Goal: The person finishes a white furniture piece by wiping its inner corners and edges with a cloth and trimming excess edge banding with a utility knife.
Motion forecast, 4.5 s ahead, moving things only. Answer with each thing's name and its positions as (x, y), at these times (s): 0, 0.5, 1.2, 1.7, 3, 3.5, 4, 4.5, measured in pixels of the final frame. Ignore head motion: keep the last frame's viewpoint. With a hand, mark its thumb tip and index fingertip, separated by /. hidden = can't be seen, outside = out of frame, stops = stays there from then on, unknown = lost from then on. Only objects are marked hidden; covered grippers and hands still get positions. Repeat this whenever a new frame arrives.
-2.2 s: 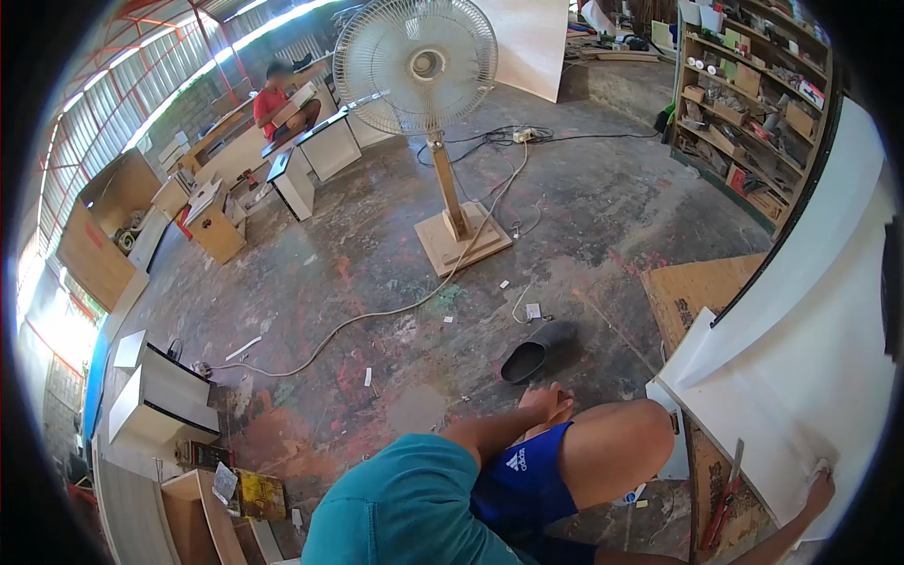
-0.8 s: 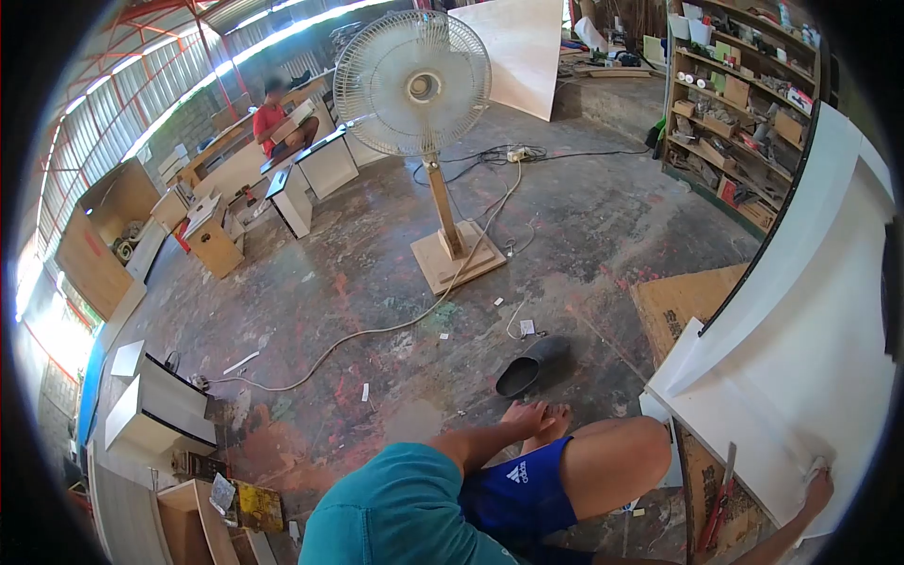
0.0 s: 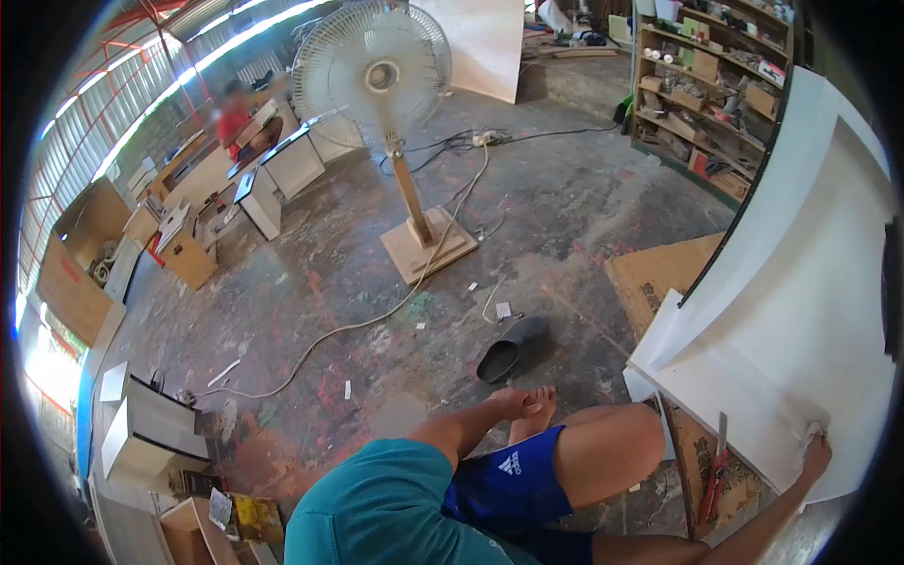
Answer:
small white wiping cloth: (814, 431) (813, 430) (817, 440) (815, 435) (727, 361) (747, 365) (718, 348) (712, 355)
left hand: (542, 410)/(525, 407) (540, 410)/(519, 406) (542, 412)/(528, 400) (535, 404)/(528, 398) (526, 399)/(525, 397) (549, 411)/(551, 399) (489, 406)/(495, 387) (481, 342)/(484, 294)
right hand: (820, 433)/(821, 433) (819, 433)/(822, 432) (825, 438)/(826, 442) (825, 430)/(825, 439) (727, 371)/(736, 354) (740, 376)/(748, 376) (708, 359)/(721, 352) (715, 366)/(721, 344)

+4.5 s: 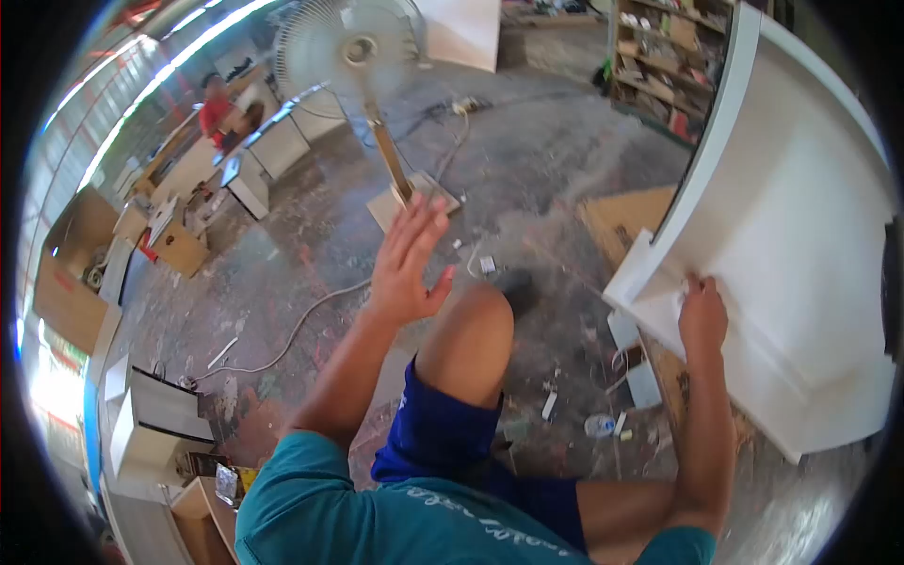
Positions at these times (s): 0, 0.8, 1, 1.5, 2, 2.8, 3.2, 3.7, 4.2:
small white wiping cloth: (686, 290) hidden hidden hidden hidden (764, 347) (780, 383) (795, 406) (774, 370)
left hand: (452, 267)/(450, 219) (649, 296)/(654, 202) (656, 296)/(658, 212) (648, 278)/(653, 221) (644, 283)/(650, 231) (644, 282)/(648, 229) (641, 282)/(646, 233) (638, 279)/(647, 232) (634, 274)/(649, 227)
right hand: (691, 300)/(695, 279) (669, 272)/(679, 253) (654, 271)/(667, 252) (658, 271)/(669, 255) (688, 290)/(698, 284) (775, 341)/(779, 349) (796, 376)/(797, 380) (804, 384)/(808, 387) (776, 366)/(792, 356)

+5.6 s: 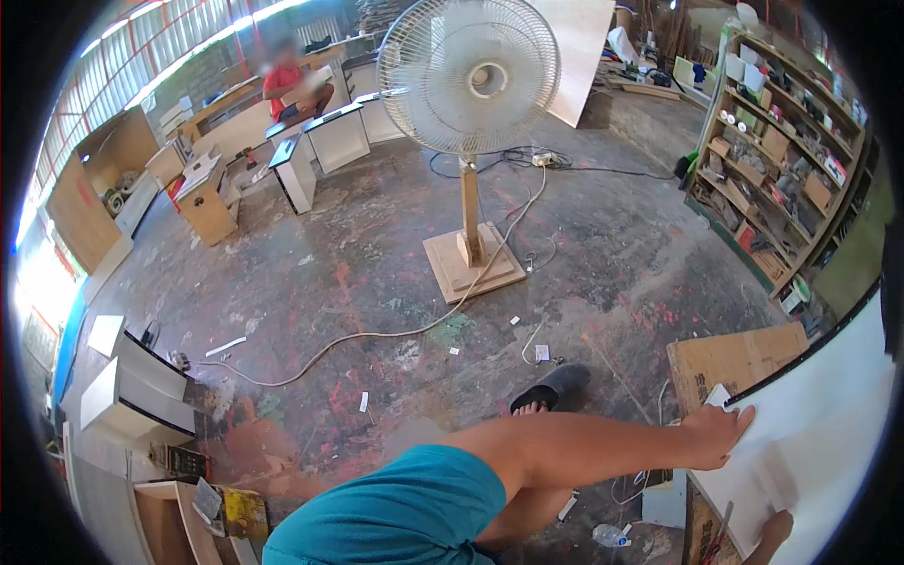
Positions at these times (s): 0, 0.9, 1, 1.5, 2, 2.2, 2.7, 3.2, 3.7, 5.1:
left hand: (717, 451)/(744, 408) (714, 451)/(744, 408) (714, 451)/(744, 409) (715, 450)/(742, 411) (716, 457)/(737, 418) (711, 476)/(738, 433) (419, 442)/(420, 419) (567, 470)/(584, 434) (722, 482)/(748, 413) (718, 426)/(719, 409)
right hand: (778, 514)/(776, 519) (771, 514)/(781, 526) (772, 519)/(784, 529) (779, 528)/(790, 528) (743, 461)/(748, 458) (742, 459)/(742, 464) (784, 504)/(778, 512) (768, 485)/(763, 490) (770, 501)/(768, 502) (768, 511)/(765, 515)

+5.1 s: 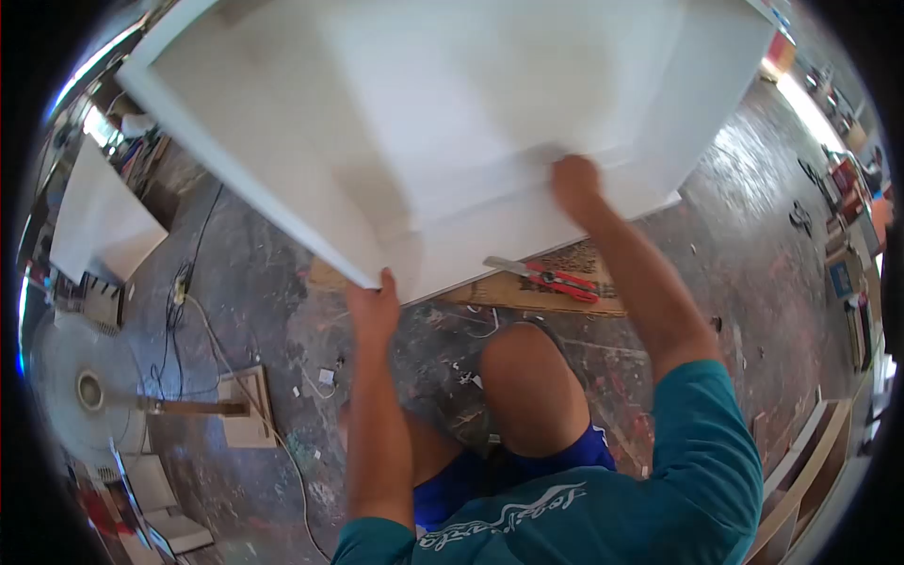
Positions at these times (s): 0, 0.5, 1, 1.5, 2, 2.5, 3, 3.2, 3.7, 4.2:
left hand: (388, 270)/(374, 261) (388, 272)/(383, 265) (391, 281)/(352, 241) (383, 292)/(329, 246) stops
right hand: (559, 178)/(565, 180) (622, 166)/(625, 168) (565, 180)/(563, 167) (369, 254)/(361, 238) (393, 246)/(387, 231) (592, 158)/(600, 161) (626, 154)/(630, 152) (633, 161)/(639, 158) stops

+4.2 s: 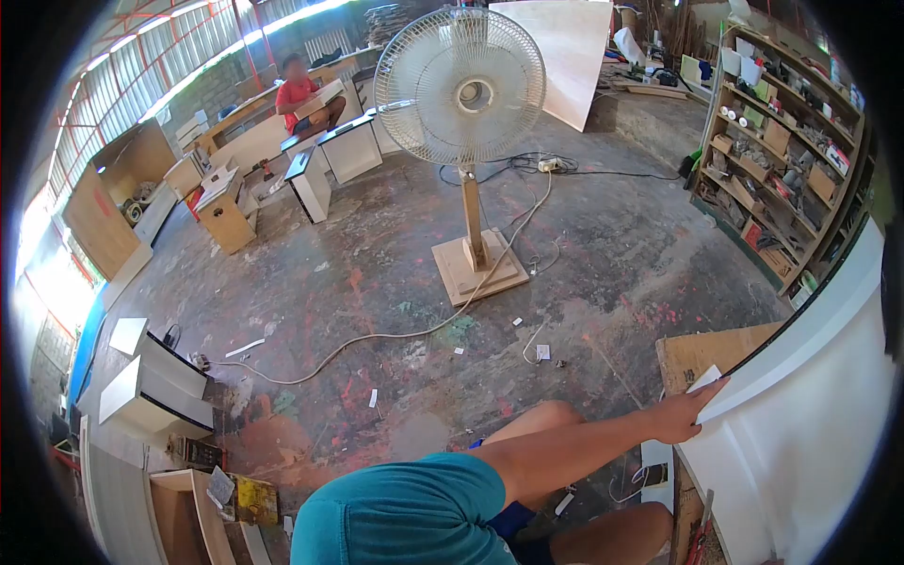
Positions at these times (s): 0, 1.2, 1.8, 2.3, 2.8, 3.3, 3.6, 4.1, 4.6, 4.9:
small white wiping cloth: hidden (773, 562) (779, 549) (785, 541) (777, 548) (790, 549) stops
right hand: (769, 563)/outside (771, 563)/outside (771, 556)/(774, 560) (777, 546)/(781, 544) (769, 548)/(772, 557) (787, 552)/(785, 558) (789, 554)/(790, 557) (783, 553)/(788, 552) (779, 560)/(781, 558) (780, 559)/(783, 558)

